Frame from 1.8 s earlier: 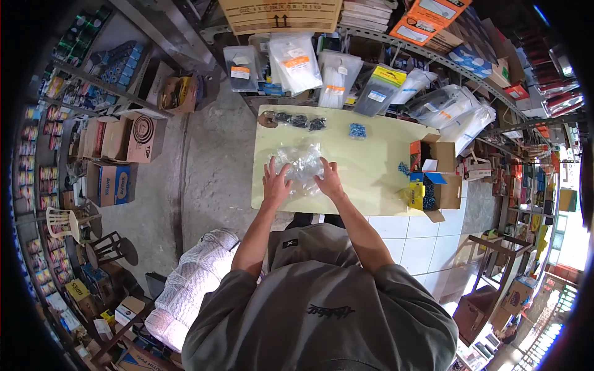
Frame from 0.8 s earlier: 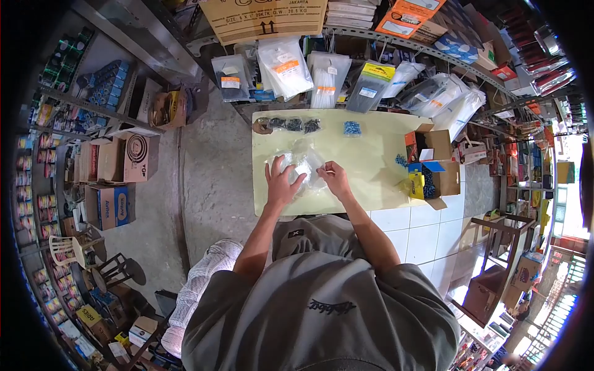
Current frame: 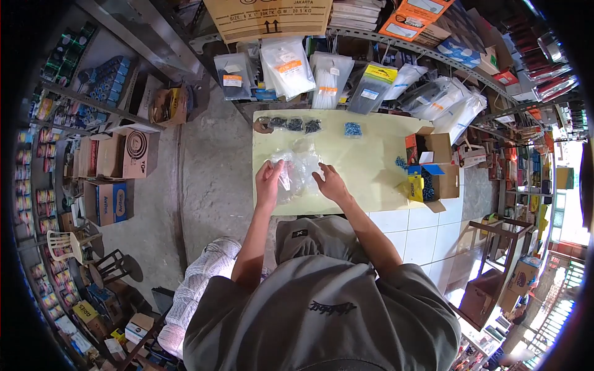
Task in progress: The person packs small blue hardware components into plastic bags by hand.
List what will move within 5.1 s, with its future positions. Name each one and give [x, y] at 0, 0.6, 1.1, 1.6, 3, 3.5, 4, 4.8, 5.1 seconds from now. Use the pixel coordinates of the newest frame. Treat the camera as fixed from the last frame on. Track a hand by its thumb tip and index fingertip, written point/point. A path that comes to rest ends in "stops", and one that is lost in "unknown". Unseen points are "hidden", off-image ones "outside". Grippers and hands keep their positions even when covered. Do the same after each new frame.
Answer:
small clear plastic zip bag: [290, 176] [357, 172] [405, 174] [407, 183] [384, 175] [379, 176] [389, 182] [386, 188] [384, 179]
left hand: [279, 164]/[276, 172] [345, 168]/[336, 154] [391, 168]/[382, 158] [408, 189]/[401, 181] [381, 183]/[383, 180] [379, 190]/[387, 186] [389, 184]/[384, 181] [378, 180]/[378, 182] [382, 179]/[377, 177]
right hand: [313, 174]/[321, 163] [372, 167]/[372, 153] [420, 172]/[420, 160] [408, 182]/[406, 177] [392, 172]/[388, 170] [392, 178]/[391, 173] [394, 180]/[391, 181] [394, 184]/[393, 176] [390, 184]/[392, 176]

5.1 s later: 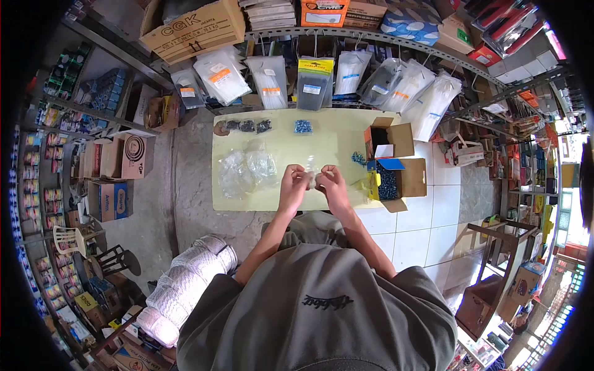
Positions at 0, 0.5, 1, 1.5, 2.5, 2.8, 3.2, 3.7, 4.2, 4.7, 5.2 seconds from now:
small clear plastic zip bag: [312, 173] [312, 174] [311, 167] [310, 172] [313, 172] [316, 156] [319, 155] [316, 154] [311, 156] [306, 156] [311, 152]
left hand: [307, 174]/[303, 172] [308, 182]/[308, 176] [311, 178]/[312, 165] [311, 168]/[309, 165] [310, 159]/[311, 159] [313, 162]/[310, 159] [311, 159]/[310, 157] [306, 153]/[306, 150] [299, 151]/[301, 149] [299, 147]/[296, 147] [299, 152]/[297, 145]
right hand: [319, 178]/[323, 170] [316, 182]/[316, 174] [317, 167]/[321, 167] [313, 168]/[314, 165] [328, 166]/[322, 166] [323, 164]/[319, 158] [322, 160]/[326, 150] [323, 153]/[324, 147] [321, 158]/[315, 158] [317, 163]/[312, 164] [323, 157]/[318, 155]

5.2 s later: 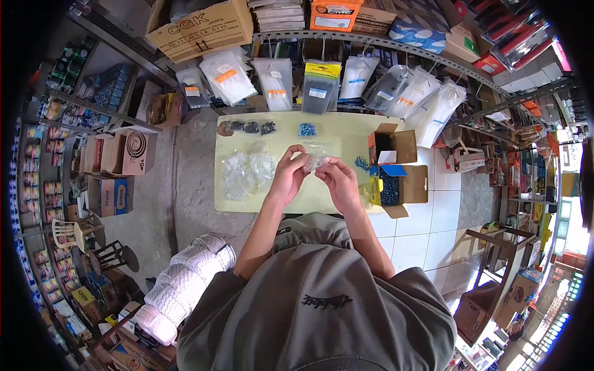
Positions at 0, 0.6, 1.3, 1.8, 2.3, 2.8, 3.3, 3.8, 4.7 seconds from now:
left hand: [305, 157]/[303, 150] [305, 172]/[300, 153] [315, 174]/[310, 163] [303, 171]/[304, 163] [308, 170]/[310, 160] [307, 170]/[307, 158] [306, 174]/[305, 158] [305, 169]/[301, 155] [293, 164]/[288, 152]
right hand: [328, 163]/[324, 161] [334, 163]/[331, 155] [320, 173]/[324, 164] [325, 166]/[327, 162] [324, 169]/[325, 162] [327, 162]/[327, 158] [323, 164]/[320, 158] [323, 161]/[323, 155] [329, 157]/[332, 148]

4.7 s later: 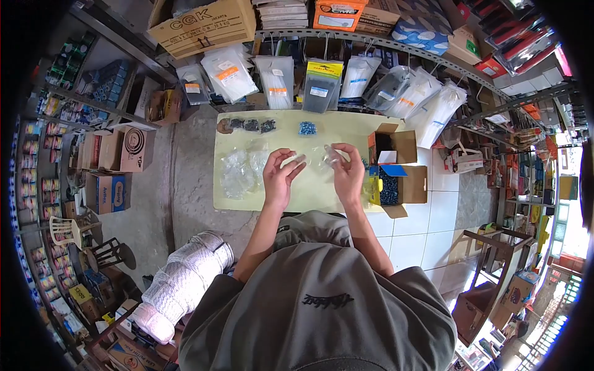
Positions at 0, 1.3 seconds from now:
small clear plastic zip bag: [322, 158] [321, 183]
left hand: [294, 163]/[289, 151] [311, 178]/[305, 170]
right hand: [331, 157]/[334, 148] [328, 172]/[330, 167]

